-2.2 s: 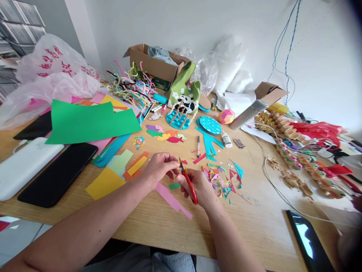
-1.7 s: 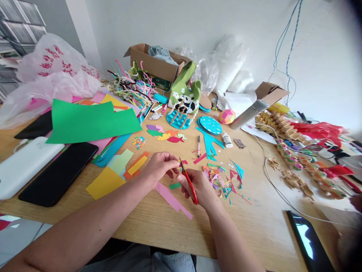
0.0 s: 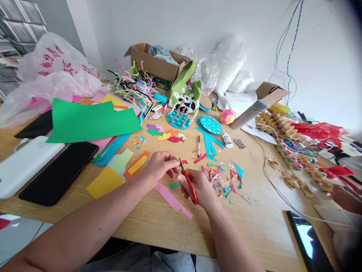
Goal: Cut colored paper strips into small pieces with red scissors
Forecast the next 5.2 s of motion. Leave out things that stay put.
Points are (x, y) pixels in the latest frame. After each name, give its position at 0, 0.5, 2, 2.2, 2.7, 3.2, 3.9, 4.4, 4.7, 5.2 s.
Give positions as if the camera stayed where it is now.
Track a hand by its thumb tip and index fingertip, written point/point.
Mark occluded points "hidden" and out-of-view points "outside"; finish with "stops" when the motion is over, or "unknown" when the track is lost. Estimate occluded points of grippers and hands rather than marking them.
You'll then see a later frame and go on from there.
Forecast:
red scissors: (188, 181) (189, 181) (189, 183) (189, 183) (192, 179) (197, 176) (209, 170) (224, 168) (238, 171) (195, 174)
small yellow paper piece: (179, 161) (180, 161) (178, 161) (179, 161) (178, 158) (171, 162) hidden hidden hidden hidden
left hand: (181, 163)/(178, 163) (182, 163)/(178, 163) (180, 162)/(178, 161) (180, 161)/(178, 161) (178, 159)/(179, 159) (167, 161)/(170, 164) (177, 167)/(178, 169) (178, 165)/(181, 168) (201, 171)/(203, 176) (179, 144)/(180, 151)
right hand: (173, 176)/(182, 186) (173, 176)/(182, 186) (172, 178)/(183, 187) (172, 178)/(183, 187) (176, 174)/(185, 183) (183, 167)/(191, 181) (196, 159)/(198, 174) (213, 155)/(210, 172) (227, 157)/(220, 176) (187, 166)/(198, 173)

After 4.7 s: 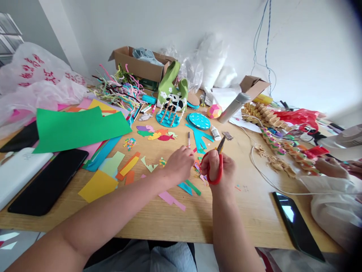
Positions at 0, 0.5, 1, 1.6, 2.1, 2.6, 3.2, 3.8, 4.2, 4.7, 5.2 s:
red scissors: (218, 160) (185, 168) (174, 177) (196, 153) (186, 154) (183, 160) (175, 169) stops
small yellow paper piece: hidden (183, 155) (173, 165) (168, 147) (171, 153) (170, 162) (164, 148) (166, 151) (167, 151) stops
left hand: (190, 165)/(193, 169) (166, 141)/(170, 149) (170, 164)/(173, 168) (168, 149)/(167, 150) (173, 158)/(172, 157) (169, 164)/(169, 165) (165, 150)/(162, 151) (167, 153)/(164, 154) (167, 154)/(165, 154) (167, 154)/(166, 155) (169, 156)/(167, 157)
right hand: (208, 148)/(205, 167) (176, 162)/(188, 168) (173, 168)/(177, 169) (178, 151)/(184, 155) (172, 156)/(175, 156) (174, 162)/(176, 160) (161, 166)/(171, 174) (162, 169)/(171, 177) stops

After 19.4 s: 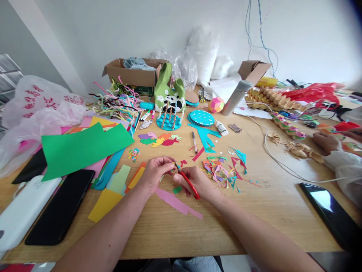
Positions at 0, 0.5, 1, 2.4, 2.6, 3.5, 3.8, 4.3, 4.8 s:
red scissors: (187, 179) (187, 179) (187, 179) (193, 173) (197, 170) (210, 164) (231, 172) (242, 176) (255, 154)
small yellow paper piece: (174, 163) (173, 163) (173, 163) (172, 161) (173, 164) (167, 159) (168, 166) hidden hidden
left hand: (176, 165)/(175, 166) (174, 164)/(173, 165) (176, 165)/(174, 167) (174, 163)/(172, 163) (175, 166)/(174, 165) (169, 160)/(167, 161) (167, 164)/(168, 167) (166, 164)/(170, 165) (168, 158)/(167, 155)
right hand: (171, 179)/(182, 186) (171, 179)/(182, 186) (172, 179)/(182, 186) (175, 171)/(186, 176) (180, 168)/(186, 164) (197, 158)/(201, 158) (219, 167)/(223, 168) (234, 171)/(235, 170) (236, 145)/(242, 148)

